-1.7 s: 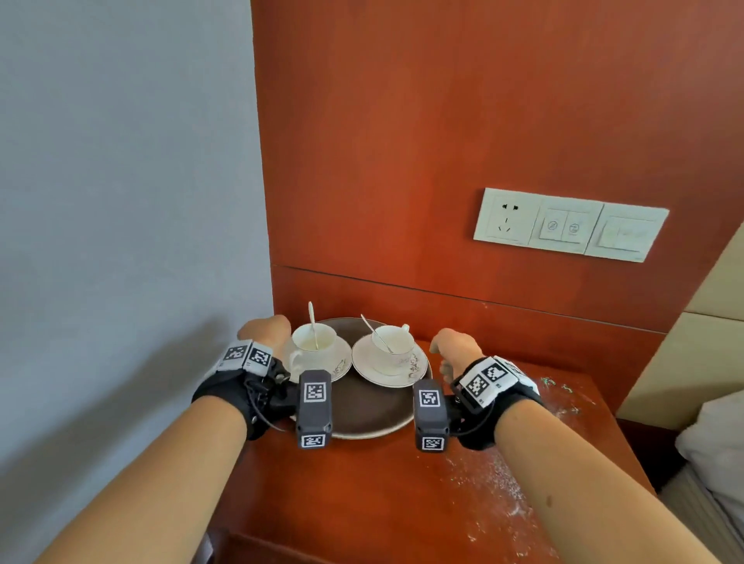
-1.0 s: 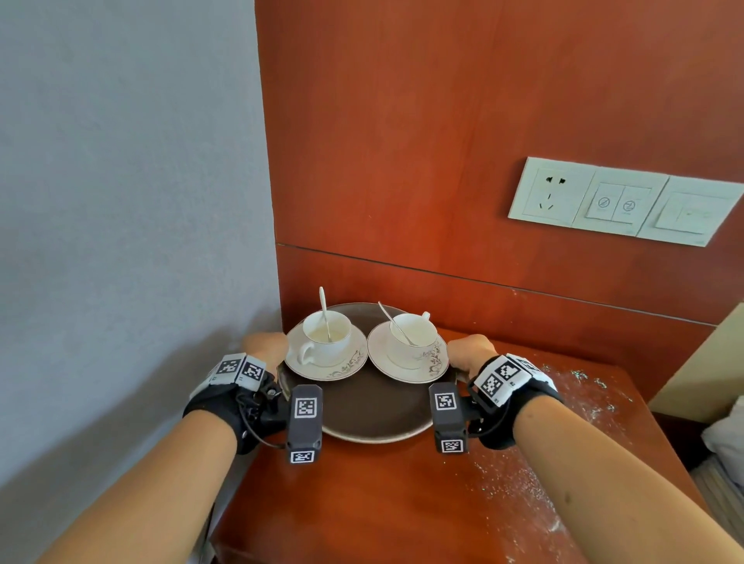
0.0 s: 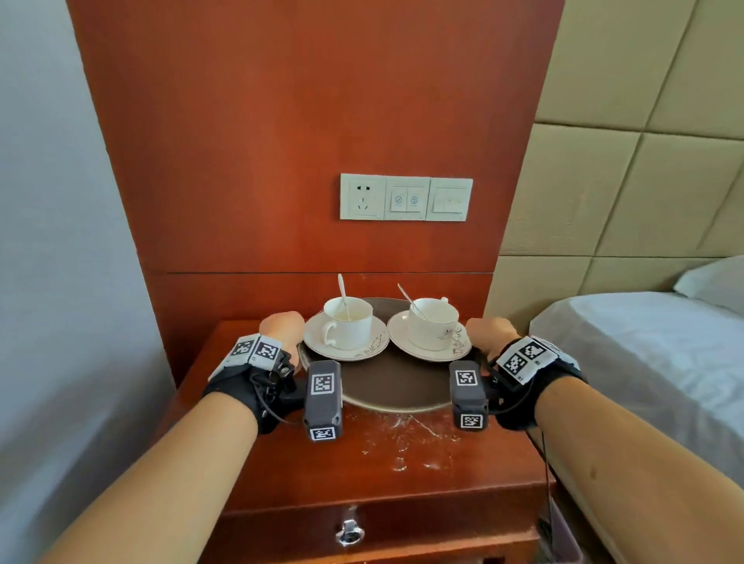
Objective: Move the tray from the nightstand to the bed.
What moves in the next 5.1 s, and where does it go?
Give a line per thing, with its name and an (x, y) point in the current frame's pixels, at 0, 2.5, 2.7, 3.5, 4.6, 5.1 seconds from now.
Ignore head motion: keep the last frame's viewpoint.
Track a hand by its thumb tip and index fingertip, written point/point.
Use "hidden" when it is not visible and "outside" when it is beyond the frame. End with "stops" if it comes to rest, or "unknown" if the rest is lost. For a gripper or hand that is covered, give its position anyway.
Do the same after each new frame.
round brown tray with teacups: (388, 355) hidden (669, 315) stops

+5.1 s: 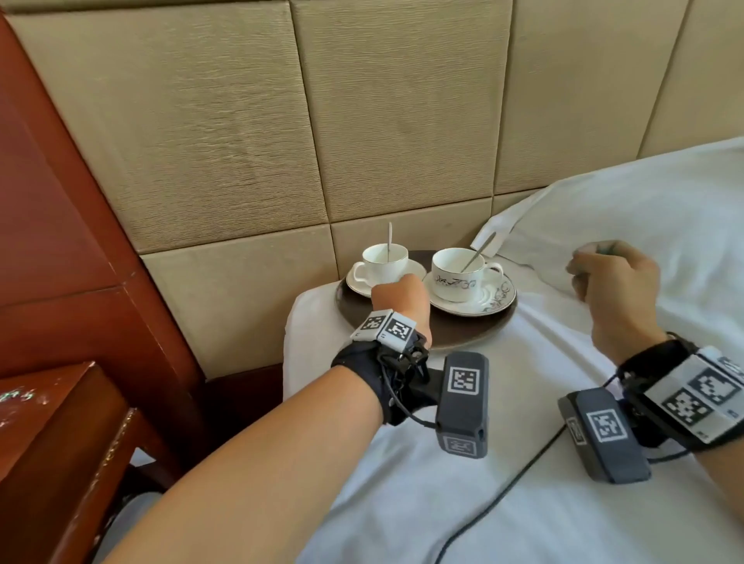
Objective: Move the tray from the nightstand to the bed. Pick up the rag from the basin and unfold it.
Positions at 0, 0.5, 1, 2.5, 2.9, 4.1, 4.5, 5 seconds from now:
green rag: outside outside outside outside hidden outside (305, 537) (268, 506)
left hand: (415, 282)/(411, 285) (325, 274)/(329, 276) outside outside outside outside outside outside
right hand: (574, 268)/(579, 258) (420, 244)/(421, 234) outside outside outside outside outside outside

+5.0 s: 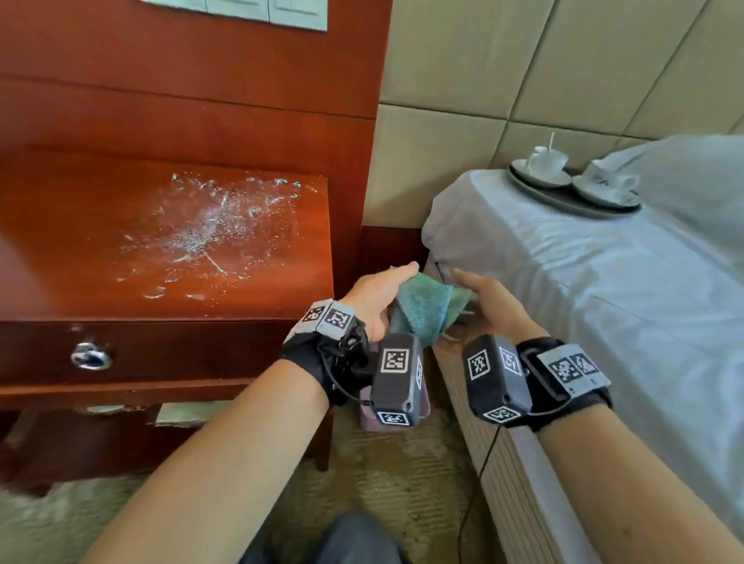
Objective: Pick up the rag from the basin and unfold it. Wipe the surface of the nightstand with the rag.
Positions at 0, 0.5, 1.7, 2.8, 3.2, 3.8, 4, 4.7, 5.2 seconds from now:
green rag: (428, 306) (261, 161) (198, 101) (259, 283) (260, 279) (267, 243) (270, 230) (271, 217) (184, 212)
left hand: (424, 270)/(423, 286) (125, 67)/(114, 88) outside (192, 241)/(168, 212) (205, 257)/(192, 225) (224, 216)/(210, 192) (230, 201)/(216, 181) (233, 179)/(220, 162) (129, 182)/(115, 160)
right hand: (447, 273)/(436, 294) (270, 47)/(286, 68) outside (221, 239)/(266, 220) (202, 257)/(246, 244) (220, 213)/(255, 203) (228, 199)/(259, 192) (233, 180)/(259, 174) (126, 180)/(164, 175)

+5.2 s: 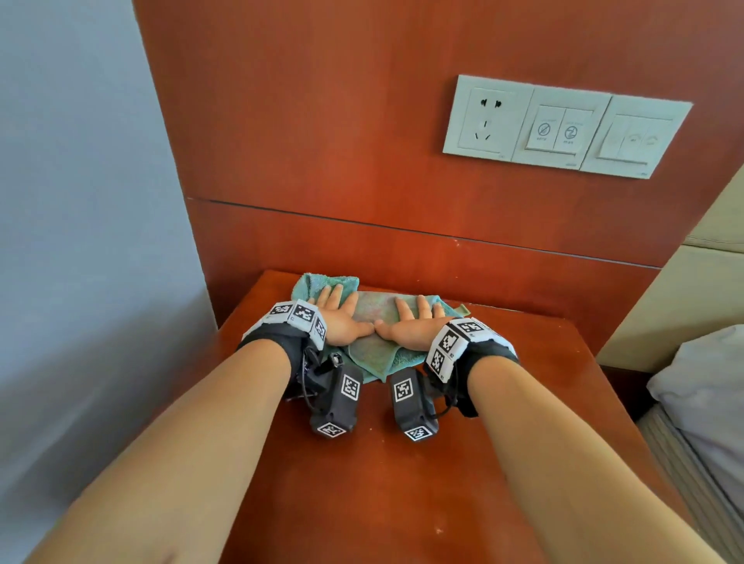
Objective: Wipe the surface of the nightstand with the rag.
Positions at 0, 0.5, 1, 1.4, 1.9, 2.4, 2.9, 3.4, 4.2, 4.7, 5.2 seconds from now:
green rag: (372, 323) (315, 308) (317, 309) (365, 314) (487, 332) (533, 367) (553, 462) outside (266, 473) (244, 401) (290, 316)
left hand: (373, 326)/(352, 291) (314, 308)/(297, 277) (317, 302)/(298, 273) (366, 307)/(343, 280) (492, 327)/(458, 298) (541, 366)/(503, 327) (567, 465)/(515, 401) outside/(520, 485) (258, 475)/(236, 412) (239, 387)/(215, 348) (287, 306)/(267, 281)
right hand: (372, 325)/(393, 308) (313, 311)/(340, 292) (335, 308)/(356, 292) (373, 314)/(391, 291) (498, 335)/(509, 312) (547, 372)/(558, 348) (575, 480)/(589, 430) outside/(600, 511) (247, 512)/(306, 442) (238, 412)/(285, 367) (279, 314)/(310, 305)

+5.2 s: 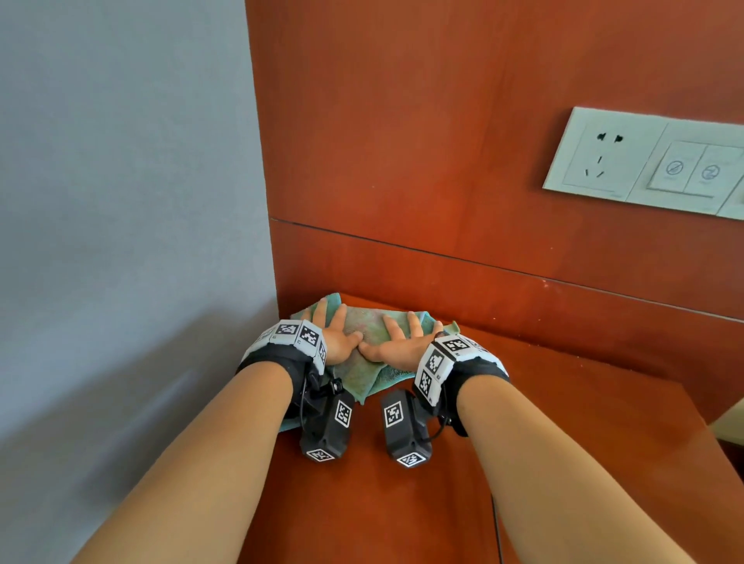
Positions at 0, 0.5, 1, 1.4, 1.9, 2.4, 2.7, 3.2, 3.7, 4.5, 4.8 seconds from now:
green rag: (360, 343) (385, 329) (512, 365) (606, 396) (633, 452) outside outside outside outside outside outside
left hand: (359, 333)/(340, 304) (384, 319)/(364, 296) (510, 351)/(480, 323) (613, 385)/(573, 351) (649, 449)/(607, 398) outside/(648, 531) outside outside outside outside outside
right hand: (353, 343)/(380, 332) (389, 333)/(406, 315) (526, 369)/(533, 349) (625, 405)/(625, 372) (651, 474)/(656, 428) outside outside outside outside outside outside

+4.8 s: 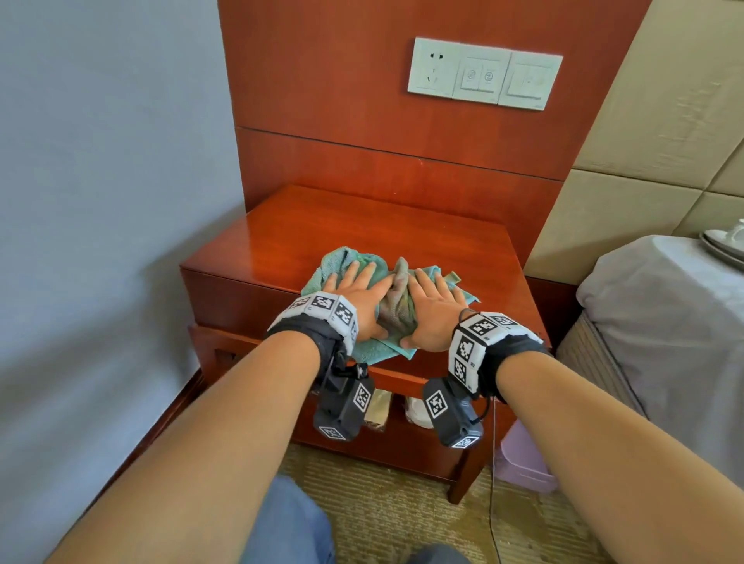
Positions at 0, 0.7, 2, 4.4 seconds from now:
green rag: (389, 302) (288, 275) (259, 240) (461, 227)
left hand: (390, 333)/(392, 270) (279, 308)/(291, 243) (256, 253)/(265, 219) (460, 240)/(449, 216)
right hand: (399, 342)/(409, 271) (290, 317)/(313, 250) (237, 259)/(276, 232) (460, 224)/(475, 232)

